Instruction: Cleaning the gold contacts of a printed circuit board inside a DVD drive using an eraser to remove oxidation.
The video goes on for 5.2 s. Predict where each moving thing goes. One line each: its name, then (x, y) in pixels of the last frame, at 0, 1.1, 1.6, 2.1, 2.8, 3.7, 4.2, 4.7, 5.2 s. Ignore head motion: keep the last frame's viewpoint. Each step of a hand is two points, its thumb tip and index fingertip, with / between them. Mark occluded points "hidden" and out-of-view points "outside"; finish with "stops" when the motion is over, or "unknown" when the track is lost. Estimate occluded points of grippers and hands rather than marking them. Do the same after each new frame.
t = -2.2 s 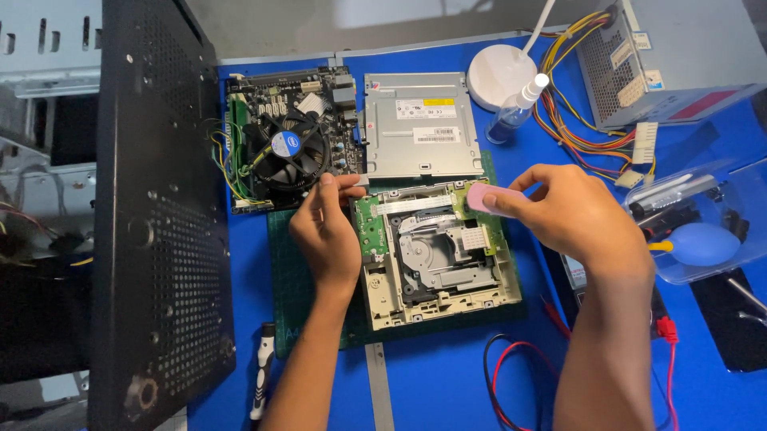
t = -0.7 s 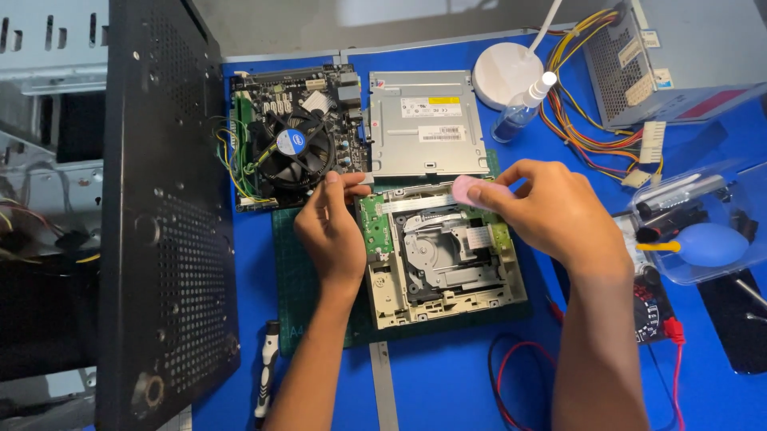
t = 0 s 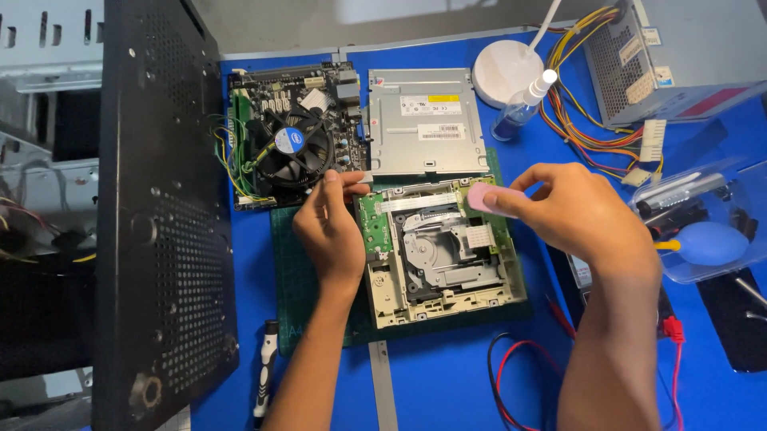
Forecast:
small pink eraser-like scrubber: (487, 199) (487, 205) (491, 204) (495, 189) (490, 198) (494, 230) (500, 246) (506, 234) (517, 224)
right hand: (481, 192)/(508, 202) (475, 198)/(506, 212) (486, 198)/(509, 209) (496, 185)/(515, 197) (485, 193)/(500, 198) (487, 224)/(507, 235) (498, 245)/(503, 246) (501, 229)/(515, 235) (515, 217)/(526, 228)

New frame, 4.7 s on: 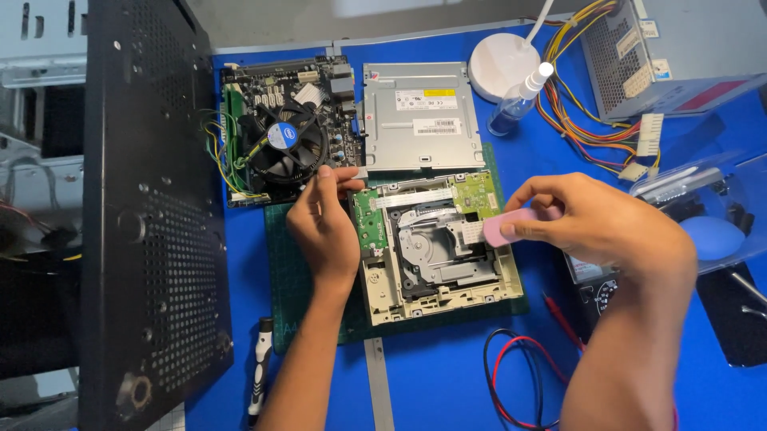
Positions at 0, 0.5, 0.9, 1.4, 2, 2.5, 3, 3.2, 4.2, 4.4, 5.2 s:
small pink eraser-like scrubber: (502, 229) (513, 219) (510, 228) (501, 214) (492, 178) (475, 187) (465, 181) (463, 195) (476, 192) stops
right hand: (497, 224)/(511, 229) (511, 211)/(522, 223) (504, 223)/(519, 235) (495, 208)/(511, 215) (494, 172)/(510, 181) (477, 183)/(489, 192) (464, 179)/(482, 179) (463, 190)/(480, 192) (476, 187)/(489, 192) (459, 192)/(481, 206) (466, 193)/(487, 203)

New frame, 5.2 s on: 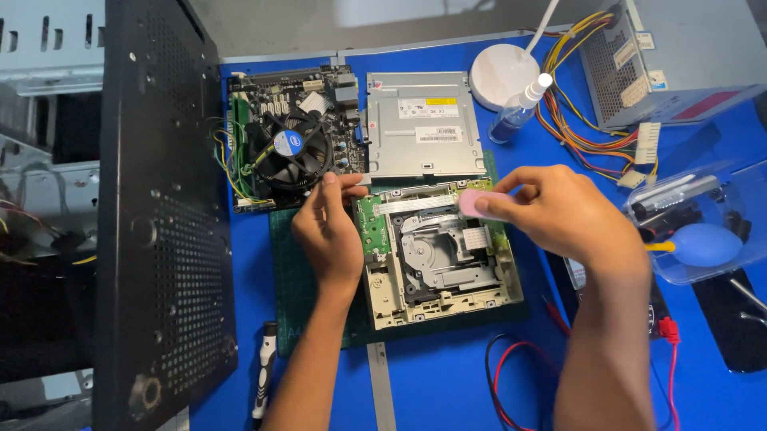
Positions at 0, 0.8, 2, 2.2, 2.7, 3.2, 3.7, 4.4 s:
small pink eraser-like scrubber: (478, 204) (467, 194) (463, 192) (460, 191) (466, 197) (465, 199) (474, 195) (479, 193)
right hand: (467, 200)/(487, 209) (462, 192)/(496, 201) (460, 191)/(491, 199) (456, 189)/(488, 202) (464, 196)/(498, 203) (461, 199)/(495, 206) (472, 194)/(501, 203) (473, 191)/(503, 205)

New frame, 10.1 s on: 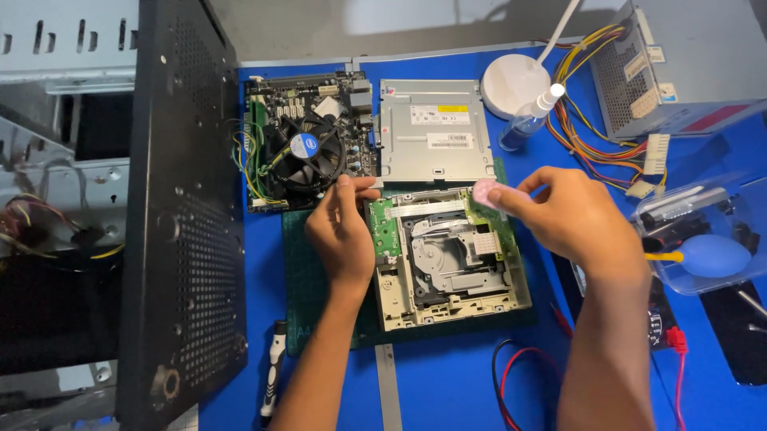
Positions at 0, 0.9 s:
right hand: (491, 192)/(516, 205) (506, 190)/(526, 203)

